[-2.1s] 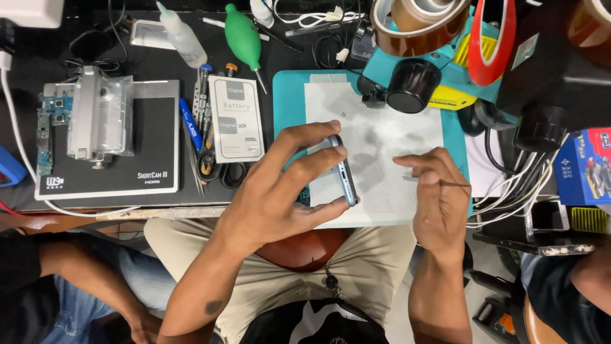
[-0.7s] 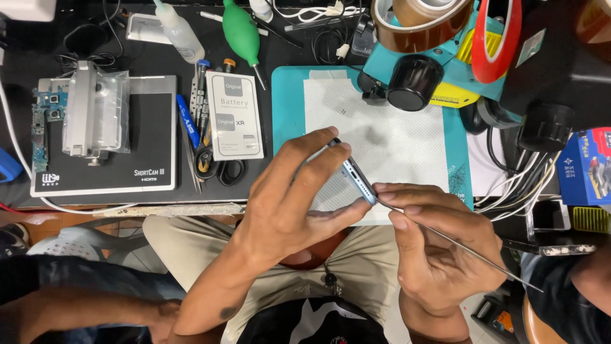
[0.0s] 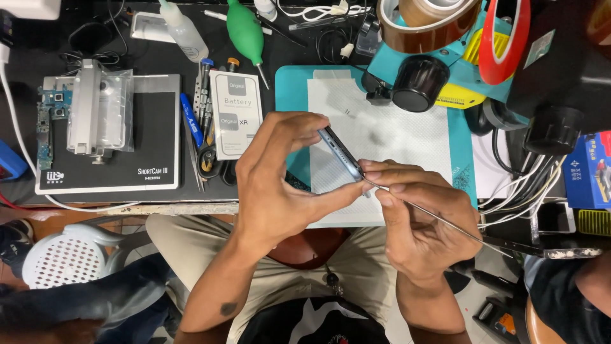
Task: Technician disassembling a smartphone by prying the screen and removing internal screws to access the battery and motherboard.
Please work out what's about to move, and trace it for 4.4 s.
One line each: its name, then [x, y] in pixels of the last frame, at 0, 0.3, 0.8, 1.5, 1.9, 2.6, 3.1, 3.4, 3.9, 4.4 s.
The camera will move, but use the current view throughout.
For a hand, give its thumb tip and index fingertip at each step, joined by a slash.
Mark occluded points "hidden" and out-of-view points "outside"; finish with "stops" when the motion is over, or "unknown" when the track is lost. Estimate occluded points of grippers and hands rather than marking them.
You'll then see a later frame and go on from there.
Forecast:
blue smartphone: [342, 158] [340, 158] [334, 158] [333, 157] [327, 154] [324, 155] [324, 165] [345, 196] [384, 197] [356, 176]
thin metal pry tool: [439, 218] [437, 214] [422, 213] [425, 209] [423, 213] [422, 218] [424, 174] [418, 144] stops
left hand: [367, 183]/[326, 122] [362, 194]/[323, 122] [354, 169]/[315, 122] [344, 161]/[312, 116] [335, 157]/[302, 113] [328, 154]/[299, 113] [338, 182]/[305, 125] [368, 245]/[336, 196] [369, 289]/[372, 286] [360, 217]/[376, 141]
right hand: [380, 186]/[396, 191] [378, 186]/[392, 190] [369, 188]/[382, 190] [375, 191]/[386, 192] [377, 194]/[386, 196] [381, 197]/[387, 200] [417, 192]/[423, 197] [419, 167]/[430, 146] [400, 231]/[391, 155] [348, 209]/[392, 140]

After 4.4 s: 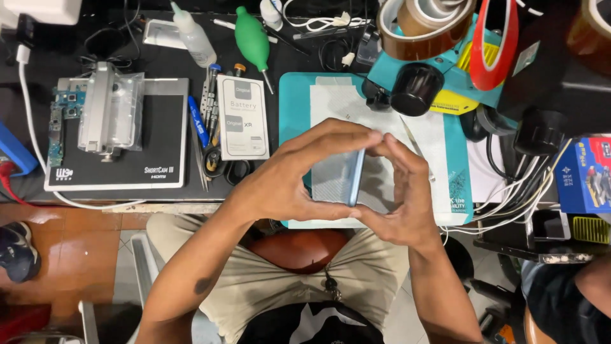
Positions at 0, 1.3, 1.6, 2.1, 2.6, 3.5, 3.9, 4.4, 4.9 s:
blue smartphone: [357, 174] [342, 169] [345, 168] [341, 168] [341, 165] [347, 177] [350, 179] [350, 178] [350, 173]
left hand: [360, 212]/[376, 139] [345, 208]/[351, 128] [350, 209]/[353, 127] [344, 208]/[349, 126] [346, 201]/[345, 115] [332, 192]/[330, 150] [333, 170]/[341, 151] [335, 159]/[346, 153] [321, 151]/[324, 140]
right hand: [349, 207]/[391, 141] [339, 206]/[381, 141] [343, 203]/[379, 147] [344, 208]/[381, 143] [354, 210]/[381, 138] [359, 197]/[350, 152] [370, 170]/[391, 128] [371, 201]/[377, 201] [363, 197]/[366, 186]

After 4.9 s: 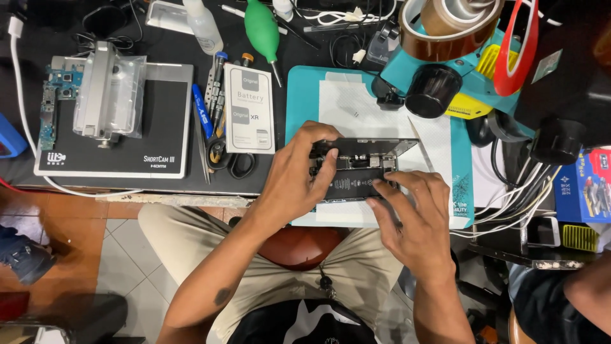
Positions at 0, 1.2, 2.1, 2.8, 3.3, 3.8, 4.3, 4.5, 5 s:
blue smartphone: [360, 172] [347, 177] [343, 178] [358, 165] [357, 159] stops
blue-capped precision screwdriver: [216, 85] [216, 85] [190, 68] [455, 182] [408, 154] [395, 155] stops
left hand: [333, 148]/[338, 137] [332, 176]/[342, 162] [331, 178]/[340, 162] [335, 153]/[346, 147] [330, 150]/[340, 144] [352, 167]/[344, 156] [354, 162]/[335, 157] stops
right hand: [371, 197]/[375, 186] [262, 91]/[210, 96] [217, 56]/[211, 50] [451, 183]/[478, 184] [398, 158]/[440, 153] [388, 157]/[423, 147] [390, 155]/[422, 149] [390, 153]/[422, 149] [386, 152]/[417, 150]

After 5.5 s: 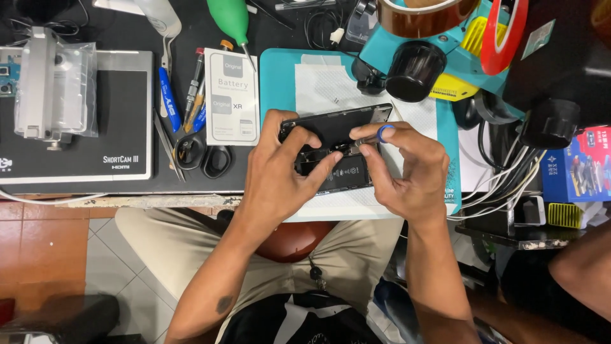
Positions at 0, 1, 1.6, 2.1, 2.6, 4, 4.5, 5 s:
blue-capped precision screwdriver: [365, 141] [372, 141] [364, 141] [367, 141] [369, 145] [395, 150] [382, 147] [377, 149]
left hand: [335, 154]/[314, 148] [298, 149]/[325, 147] [296, 146]/[320, 143] [299, 150]/[319, 144] [300, 148]/[322, 143] [324, 153]/[323, 150] stops
right hand: [360, 146]/[384, 135] [364, 144]/[395, 137] [358, 148]/[394, 131] [357, 150]/[400, 132] [364, 151]/[400, 135] [377, 149]/[437, 149] [365, 151]/[417, 144] [362, 150]/[409, 145]

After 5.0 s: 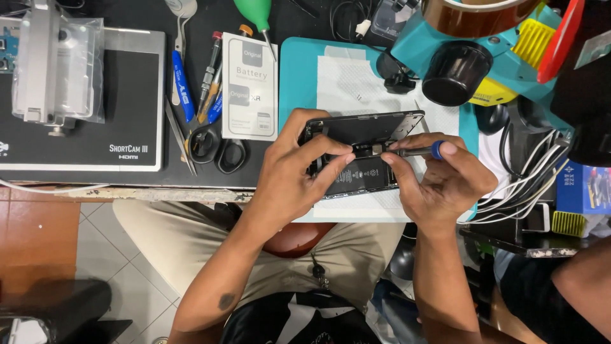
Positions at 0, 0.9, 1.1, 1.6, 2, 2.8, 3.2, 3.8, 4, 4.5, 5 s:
right hand: [387, 152]/[447, 151] [381, 159]/[437, 157] [380, 163]/[435, 149] [391, 154]/[443, 155] [387, 153]/[441, 153] [384, 154]/[430, 157] [386, 160]/[431, 154] [392, 158]/[439, 149] [391, 159]/[438, 149] [393, 160]/[428, 148] [384, 161]/[432, 152]

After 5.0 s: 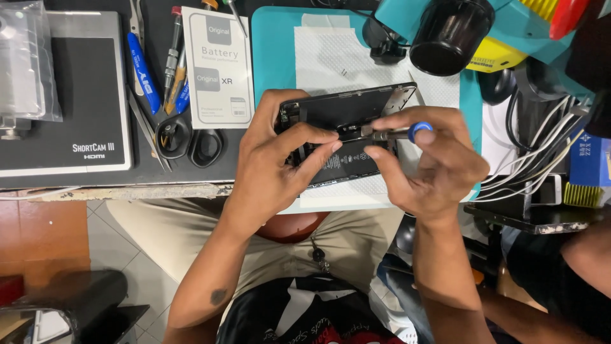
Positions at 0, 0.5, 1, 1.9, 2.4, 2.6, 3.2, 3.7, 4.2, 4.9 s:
blue-capped precision screwdriver: [390, 135] [390, 135] [391, 134] [390, 135] [392, 131] [396, 133] [414, 151] [406, 147] [382, 144] [374, 144]
right hand: [369, 144]/[419, 132] [374, 141]/[435, 131] [373, 140]/[433, 130] [384, 140]/[425, 126] [383, 134]/[429, 123] [388, 138]/[435, 123] [393, 147]/[471, 157] [383, 141]/[467, 161] [362, 145]/[418, 139] [351, 145]/[397, 142]

